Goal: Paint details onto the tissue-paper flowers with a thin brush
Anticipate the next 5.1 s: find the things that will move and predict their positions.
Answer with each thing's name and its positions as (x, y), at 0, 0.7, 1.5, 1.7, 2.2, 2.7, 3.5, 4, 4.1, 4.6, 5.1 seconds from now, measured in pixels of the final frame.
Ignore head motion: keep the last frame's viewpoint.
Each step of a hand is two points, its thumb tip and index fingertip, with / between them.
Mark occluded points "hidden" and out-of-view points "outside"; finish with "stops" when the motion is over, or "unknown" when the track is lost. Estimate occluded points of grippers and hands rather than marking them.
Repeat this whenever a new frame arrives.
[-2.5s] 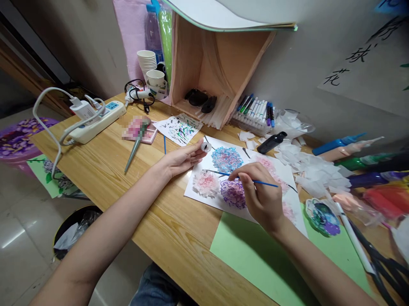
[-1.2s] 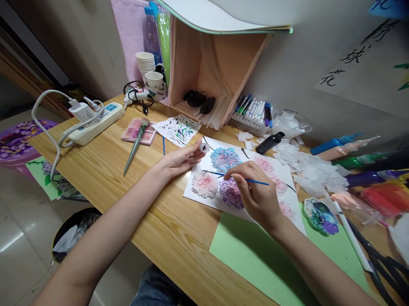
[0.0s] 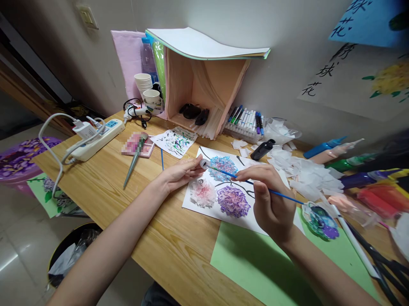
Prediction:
thin blue paintbrush: (254, 184) (251, 183) (237, 182) (241, 180) (241, 182) (237, 184) (241, 181) (239, 182) (236, 181) (240, 179) (257, 181)
right hand: (257, 183)/(238, 181) (255, 176)/(239, 186) (240, 177)/(229, 185) (242, 175)/(230, 183) (243, 177)/(231, 185) (241, 179)/(230, 187) (246, 174)/(232, 185) (244, 175)/(231, 185) (242, 175)/(230, 184) (245, 173)/(231, 183) (268, 179)/(244, 181)

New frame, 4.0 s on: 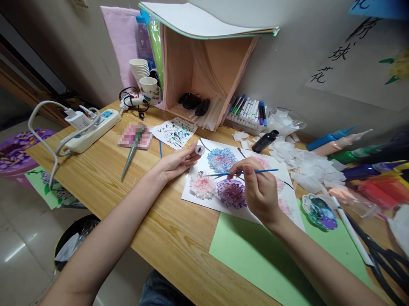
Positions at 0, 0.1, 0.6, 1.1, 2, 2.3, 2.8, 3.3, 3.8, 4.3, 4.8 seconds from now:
thin blue paintbrush: (240, 173) (237, 173) (241, 171) (260, 172) (257, 169) (261, 172) (275, 175) (262, 170) (239, 173) (236, 176) (238, 176)
left hand: (197, 142)/(198, 148) (197, 142)/(198, 149) (197, 142)/(198, 148) (203, 146)/(202, 153) (203, 148)/(203, 154) (204, 150)/(202, 154) (200, 147)/(200, 151) (191, 138)/(192, 145) (193, 140)/(194, 146) stops
right hand: (245, 166)/(232, 176) (243, 166)/(230, 176) (247, 164)/(232, 175) (272, 169)/(245, 172) (264, 166)/(241, 169) (267, 169)/(242, 172) (289, 172)/(253, 173) (274, 163)/(246, 172) (242, 166)/(231, 175) (236, 170)/(227, 181) (238, 170)/(228, 182)

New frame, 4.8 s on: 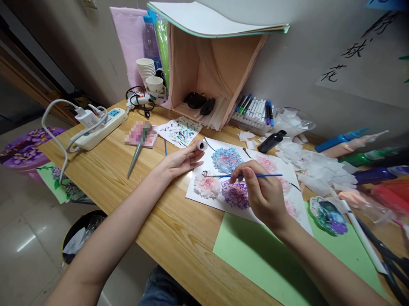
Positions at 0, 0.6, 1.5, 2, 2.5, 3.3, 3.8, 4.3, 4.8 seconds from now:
thin blue paintbrush: (244, 176) (239, 176) (246, 175) (367, 143) hidden hidden hidden hidden (359, 132)
small white bottle cap: (202, 146) (201, 146) (202, 145) (200, 144) (243, 132) hidden hidden hidden hidden
black ink bottle: (272, 142) (272, 142) (272, 142) (272, 142) (272, 142) (273, 138) (290, 123) (202, 141) (196, 146)
left hand: (200, 140)/(200, 145) (199, 140)/(200, 145) (199, 139)/(199, 145) (201, 137)/(198, 143) (247, 129)/(241, 137) (282, 144)/(277, 135) (296, 131)/(299, 119) (209, 146)/(201, 136) (210, 150)/(211, 131)
right hand: (244, 170)/(234, 181) (238, 172)/(228, 180) (244, 171)/(232, 178) (401, 139)/(330, 142) unknown

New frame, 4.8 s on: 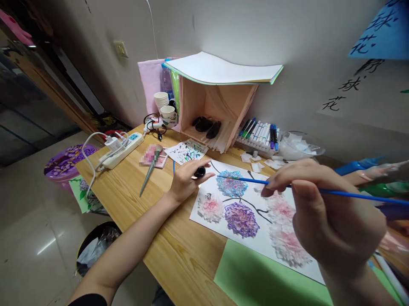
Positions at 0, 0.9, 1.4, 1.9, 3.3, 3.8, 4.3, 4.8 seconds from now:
thin blue paintbrush: (313, 190) (333, 176) (312, 178) (293, 183) (308, 173) (246, 183) (238, 185) (240, 185)
black ink bottle: (200, 172) (196, 166) (205, 177) (210, 181) (208, 177) (195, 161) stops
left hand: (212, 176)/(213, 161) (210, 169)/(200, 168) (214, 177)/(208, 179) (217, 183)/(212, 181) (214, 177)/(209, 179) (205, 161)/(198, 169) stops
right hand: (290, 181)/(273, 191) (321, 165)/(292, 177) (294, 170)/(274, 177) (272, 178)/(256, 188) (295, 163)/(274, 174) (241, 177)/(238, 190) (234, 182)/(231, 193) (235, 181)/(233, 192)

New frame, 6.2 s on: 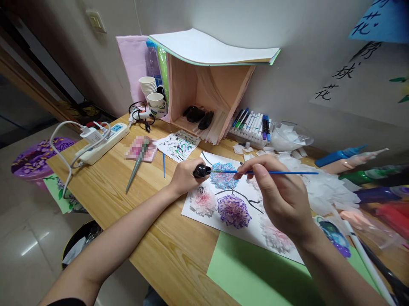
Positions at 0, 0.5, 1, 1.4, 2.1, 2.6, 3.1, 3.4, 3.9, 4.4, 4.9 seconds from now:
thin blue paintbrush: (263, 173) (273, 169) (273, 169) (280, 166) (236, 173) (228, 175) (232, 173) (237, 172) (236, 171) (239, 171) (234, 172)
black ink bottle: (201, 171) (201, 171) (201, 171) (201, 171) (193, 159) stops
left hand: (208, 173)/(204, 172) (208, 173)/(204, 173) (208, 173)/(204, 173) (208, 174)/(204, 174) (206, 160)/(199, 165) stops
right hand: (257, 167)/(240, 175) (265, 163)/(246, 173) (266, 163)/(251, 167) (271, 160)/(258, 162) (233, 167)/(228, 178) (224, 170)/(222, 180) (227, 168)/(224, 179) (232, 167)/(227, 178) stops

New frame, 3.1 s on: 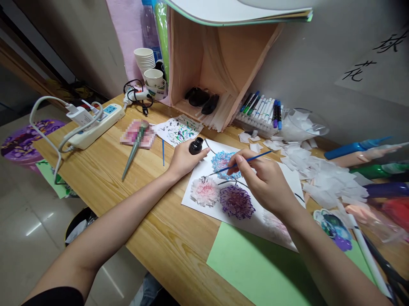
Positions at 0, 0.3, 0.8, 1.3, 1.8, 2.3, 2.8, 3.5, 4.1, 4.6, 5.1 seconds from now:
thin blue paintbrush: (240, 163) (247, 162) (246, 161) (249, 161) (243, 161) (248, 158) (251, 170) (229, 171) (228, 172) (318, 165) (279, 160)
black ink bottle: (196, 146) (196, 147) (196, 147) (196, 146) (196, 146) (196, 146) (195, 147) (196, 147) (196, 147) (200, 152) (203, 158)
left hand: (210, 149)/(201, 154) (210, 149)/(202, 153) (210, 149)/(202, 153) (211, 149)/(201, 153) (210, 149)/(202, 153) (210, 149)/(201, 153) (211, 149)/(198, 154) (210, 149)/(198, 154) (211, 149)/(199, 153) (211, 154)/(204, 157) (210, 158)/(205, 159)
right hand: (235, 157)/(230, 170) (242, 155)/(234, 168) (241, 156)/(234, 169) (243, 155)/(235, 168) (240, 154)/(234, 169) (245, 151)/(238, 165) (242, 166)/(235, 176) (226, 163)/(223, 173) (226, 165)/(222, 175) (302, 154)/(269, 162) (274, 155)/(252, 163)

